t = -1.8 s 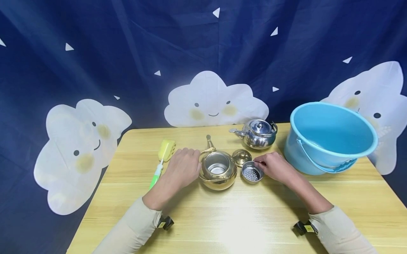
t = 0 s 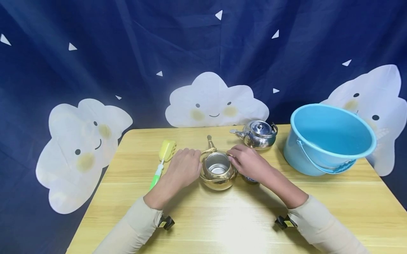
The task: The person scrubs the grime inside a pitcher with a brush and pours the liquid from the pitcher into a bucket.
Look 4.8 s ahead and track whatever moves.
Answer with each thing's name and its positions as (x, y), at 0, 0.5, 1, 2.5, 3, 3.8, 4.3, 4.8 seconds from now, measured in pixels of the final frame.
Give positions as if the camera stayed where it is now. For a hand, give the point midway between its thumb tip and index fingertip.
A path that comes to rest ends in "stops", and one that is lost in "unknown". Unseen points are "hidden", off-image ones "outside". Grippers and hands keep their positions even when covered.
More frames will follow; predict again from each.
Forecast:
yellow sponge brush with green handle: (160, 167) (160, 167) (160, 167) (159, 169) (159, 169) (154, 158) (158, 153) (165, 157)
left hand: (195, 161) (195, 161) (195, 161) (153, 184) (151, 184) (146, 167) (146, 161) (151, 164)

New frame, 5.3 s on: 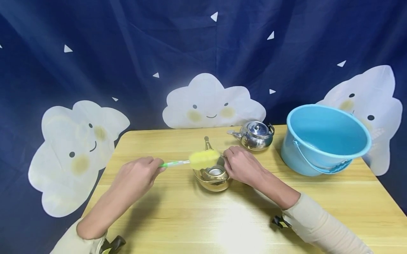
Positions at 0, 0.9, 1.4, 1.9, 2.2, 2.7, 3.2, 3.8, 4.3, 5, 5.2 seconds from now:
yellow sponge brush with green handle: (174, 164) (185, 159) (196, 157) (199, 157) (200, 156) (202, 158) (205, 160) (209, 160) (206, 160) (202, 160) (201, 160)
left hand: (159, 170) (170, 159) (188, 161) (189, 155) (185, 156) (191, 156) (200, 154) (204, 159) (202, 155) (193, 157) (192, 158)

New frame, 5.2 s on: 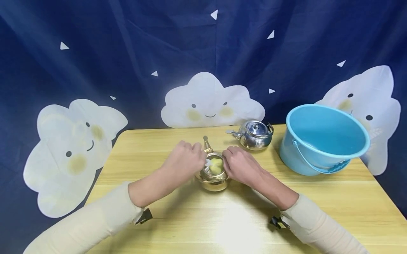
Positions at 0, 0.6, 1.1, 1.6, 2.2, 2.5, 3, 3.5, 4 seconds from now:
yellow sponge brush with green handle: (200, 159) (199, 161) (199, 163) (205, 164) (209, 163) (204, 160) (200, 161) (197, 164) (193, 156)
left hand: (191, 157) (192, 158) (187, 161) (195, 155) (199, 155) (195, 158) (190, 159) (188, 162) (185, 152)

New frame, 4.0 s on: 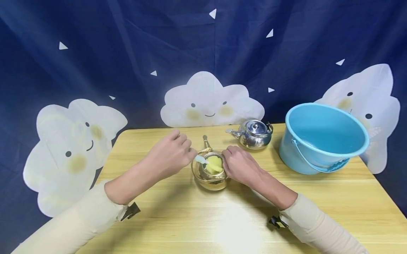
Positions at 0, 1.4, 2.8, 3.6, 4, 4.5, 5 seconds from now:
yellow sponge brush with green handle: (192, 156) (185, 151) (170, 146) (153, 149) (147, 155) (148, 162) (150, 166)
left hand: (185, 151) (176, 145) (157, 144) (140, 153) (135, 159) (136, 167) (139, 172)

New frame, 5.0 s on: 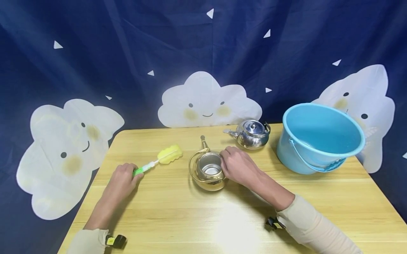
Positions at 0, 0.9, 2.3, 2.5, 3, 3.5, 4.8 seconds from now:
gold metal teapot: (210, 171) (210, 171) (211, 171) (211, 171) (211, 171) (213, 171) (226, 139)
left hand: (136, 173) (159, 168) (192, 167) (194, 166) (199, 170) (201, 167) (209, 129)
right hand: (221, 158) (221, 158) (205, 146) (205, 148) (205, 150) (206, 146) (235, 113)

